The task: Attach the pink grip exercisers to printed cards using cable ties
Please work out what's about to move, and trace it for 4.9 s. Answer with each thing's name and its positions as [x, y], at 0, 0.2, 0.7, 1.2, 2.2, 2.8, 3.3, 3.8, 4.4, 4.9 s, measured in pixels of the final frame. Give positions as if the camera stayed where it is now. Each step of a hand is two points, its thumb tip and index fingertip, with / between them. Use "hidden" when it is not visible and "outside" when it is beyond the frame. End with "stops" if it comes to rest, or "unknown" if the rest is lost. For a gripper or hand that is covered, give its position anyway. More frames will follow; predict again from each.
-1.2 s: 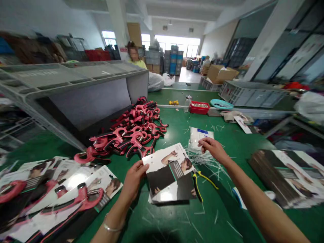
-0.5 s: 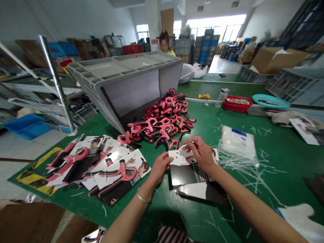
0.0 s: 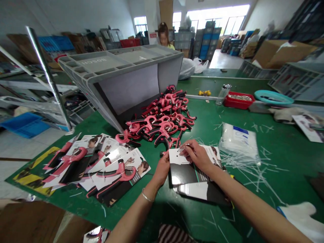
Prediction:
printed backing card: [187, 167] [188, 167] [189, 168] [188, 167] [188, 168] [200, 173] [206, 175] stops
pink and black grip exerciser: hidden hidden hidden hidden hidden [184, 123] [195, 130] [207, 158] [206, 167] [208, 168]
white cable tie: [184, 148] [184, 149] [181, 153] [178, 154] [177, 154] [190, 179] [200, 186] stops
left hand: [177, 158]/[176, 151] [176, 159]/[174, 153] [173, 169]/[175, 167] [178, 161]/[179, 157] [170, 153]/[170, 149] [189, 179]/[181, 164] [180, 171]/[176, 160] [191, 154]/[193, 147] [208, 153]/[210, 153] [208, 163]/[212, 160]
right hand: [186, 146]/[183, 147] [184, 149]/[182, 149] [183, 151]/[181, 151] [182, 150]/[179, 152] [179, 154]/[179, 156] [184, 129]/[184, 129] [197, 129]/[197, 130] [215, 165]/[206, 155] [207, 177]/[205, 175] [210, 168]/[208, 168]

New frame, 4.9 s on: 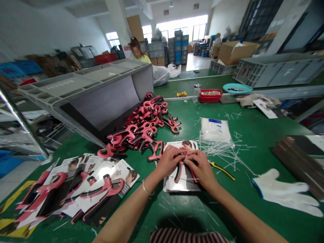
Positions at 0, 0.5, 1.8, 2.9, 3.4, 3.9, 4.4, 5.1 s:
printed backing card: [185, 167] [185, 167] [185, 167] [180, 164] [180, 153] [179, 150] stops
pink and black grip exerciser: [184, 161] [183, 162] [183, 163] [179, 157] [178, 147] [179, 146] stops
white cable tie: [186, 180] [186, 180] [186, 180] [176, 173] [175, 157] stops
left hand: [185, 156]/[188, 152] [184, 157]/[186, 156] [184, 160]/[187, 160] [176, 175]/[174, 173] [172, 158]/[173, 157] [174, 156]/[175, 156] [176, 157]/[177, 157] [179, 161]/[176, 154]
right hand: [186, 160]/[185, 161] [185, 162]/[185, 165] [185, 162]/[186, 165] [181, 169]/[182, 170] [179, 156]/[177, 159] [181, 154]/[182, 157] [181, 155]/[181, 158] [177, 153]/[177, 154]

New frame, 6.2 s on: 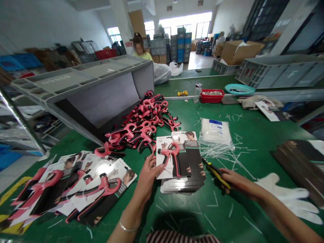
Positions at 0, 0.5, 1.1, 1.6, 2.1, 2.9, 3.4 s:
printed backing card: [172, 157] [174, 157] [176, 157] [160, 144] [164, 147] [145, 157] hidden
pink and black grip exerciser: [171, 154] [173, 154] [176, 154] [162, 143] [164, 146] [146, 157] hidden
yellow and black cutting pliers: [213, 170] [197, 164] [194, 163] [188, 168] [187, 169] [198, 198] [205, 201]
right hand: [220, 179]/[213, 174] [210, 171]/[198, 154] [200, 170]/[195, 164] [194, 177]/[189, 157] [194, 180]/[188, 160] [209, 211]/[199, 192] [223, 165]/[225, 167]

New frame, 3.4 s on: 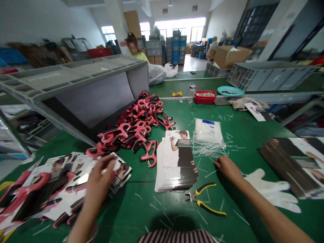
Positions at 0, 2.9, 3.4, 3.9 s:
printed backing card: [179, 155] hidden hidden [157, 164]
right hand: [215, 162]/[216, 164] [155, 156]/[156, 157] stops

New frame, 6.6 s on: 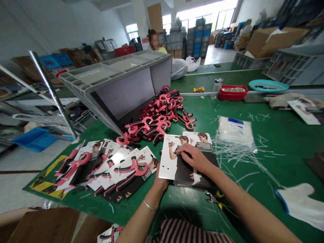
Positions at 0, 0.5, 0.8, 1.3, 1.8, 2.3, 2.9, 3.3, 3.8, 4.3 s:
printed backing card: [177, 159] [178, 159] [186, 154] [195, 153] [195, 147] [192, 156] [183, 156] stops
white cable tie: hidden hidden hidden [253, 157] [249, 151] [212, 146] [185, 137] [189, 132] [184, 139] [178, 144]
right hand: [182, 152]/[177, 153] [180, 152]/[178, 153] [202, 150]/[200, 143] [260, 156]/[260, 159] [261, 145]/[257, 149] [214, 143]/[216, 147] [185, 136]/[185, 137] [184, 133]/[184, 133] [181, 139]/[179, 138] [179, 142]/[178, 143]

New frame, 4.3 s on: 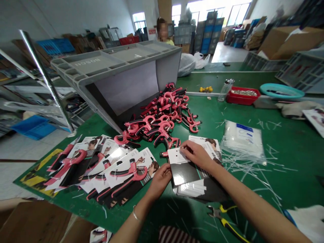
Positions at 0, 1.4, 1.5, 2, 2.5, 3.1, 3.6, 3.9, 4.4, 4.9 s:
printed backing card: [187, 165] [191, 168] [195, 163] [207, 169] [210, 170] stops
pink and black grip exerciser: [192, 123] [192, 123] [192, 123] [191, 117] [216, 133] [204, 164] stops
white cable tie: [181, 150] [181, 152] [181, 165] [194, 177] [197, 177] stops
left hand: [174, 172]/[177, 168] [178, 149]/[176, 146] [177, 151]/[175, 147] [188, 167]/[185, 162] [184, 150]/[180, 134] [192, 161]/[196, 158] [205, 152]/[210, 152] [209, 158]/[211, 159] stops
right hand: [183, 150]/[182, 150] [200, 140]/[196, 137] [209, 130]/[204, 127] [186, 126]/[188, 122] [219, 139]/[215, 131] [225, 180]/[208, 166] [210, 173]/[208, 172] [211, 162]/[209, 165] [211, 166]/[207, 166] [210, 166]/[207, 167]

